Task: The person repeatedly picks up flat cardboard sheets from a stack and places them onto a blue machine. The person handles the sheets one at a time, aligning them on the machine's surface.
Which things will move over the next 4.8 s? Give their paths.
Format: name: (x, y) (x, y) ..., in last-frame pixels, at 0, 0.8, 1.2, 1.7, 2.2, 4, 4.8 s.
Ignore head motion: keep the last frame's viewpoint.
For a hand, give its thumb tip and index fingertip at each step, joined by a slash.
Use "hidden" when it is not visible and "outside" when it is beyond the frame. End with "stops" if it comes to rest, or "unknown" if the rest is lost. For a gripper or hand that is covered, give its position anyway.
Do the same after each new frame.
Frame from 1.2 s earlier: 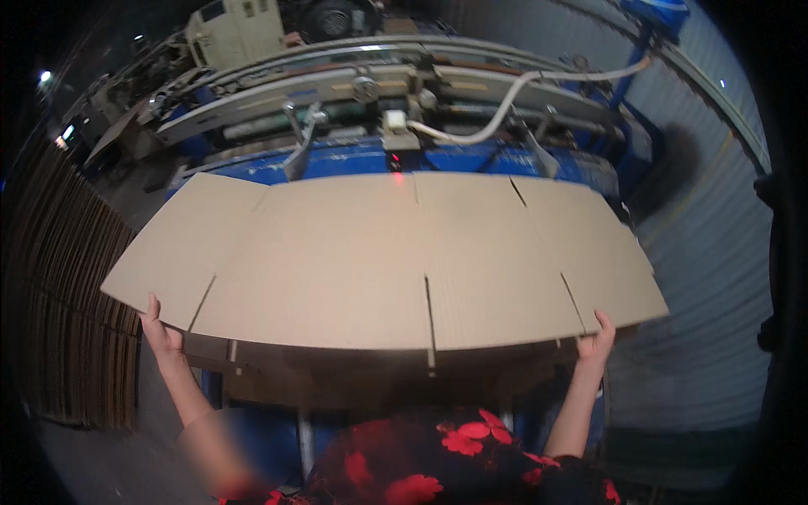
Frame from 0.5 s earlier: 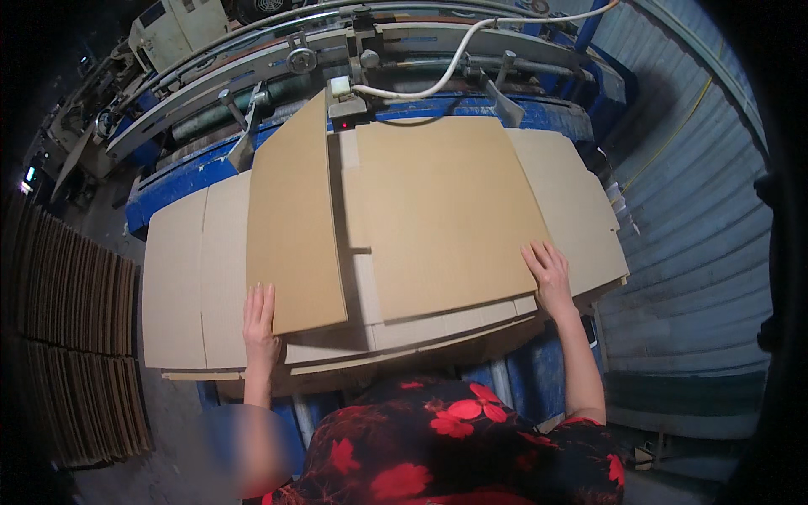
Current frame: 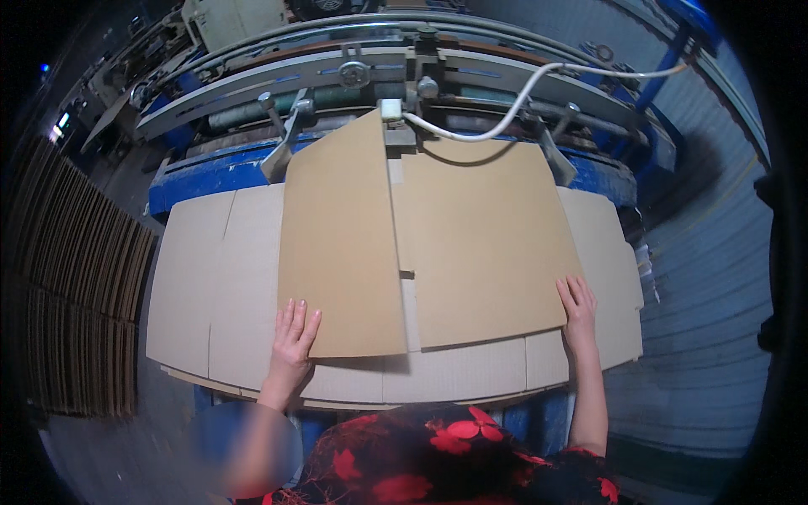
brown slotted cardboard sheet: (423, 246) (418, 248) (423, 243) (417, 185) (386, 119) hidden hidden
brown slotted cardboard sheet: (410, 375) (410, 375) (410, 375) (410, 375) (410, 375) (413, 303) (398, 157)
left hand: (301, 341)/(319, 311) (304, 339)/(317, 320) (298, 324)/(310, 305) (296, 249)/(316, 226) (306, 197)/(311, 171) (266, 367)/(262, 345) (299, 198)/(311, 173)
right hand: (569, 304)/(561, 282) (566, 310)/(563, 288) (564, 311)/(559, 289) (553, 251)/(541, 228) (553, 188)/(550, 168) (539, 380)/(535, 354) (525, 202)/(507, 180)

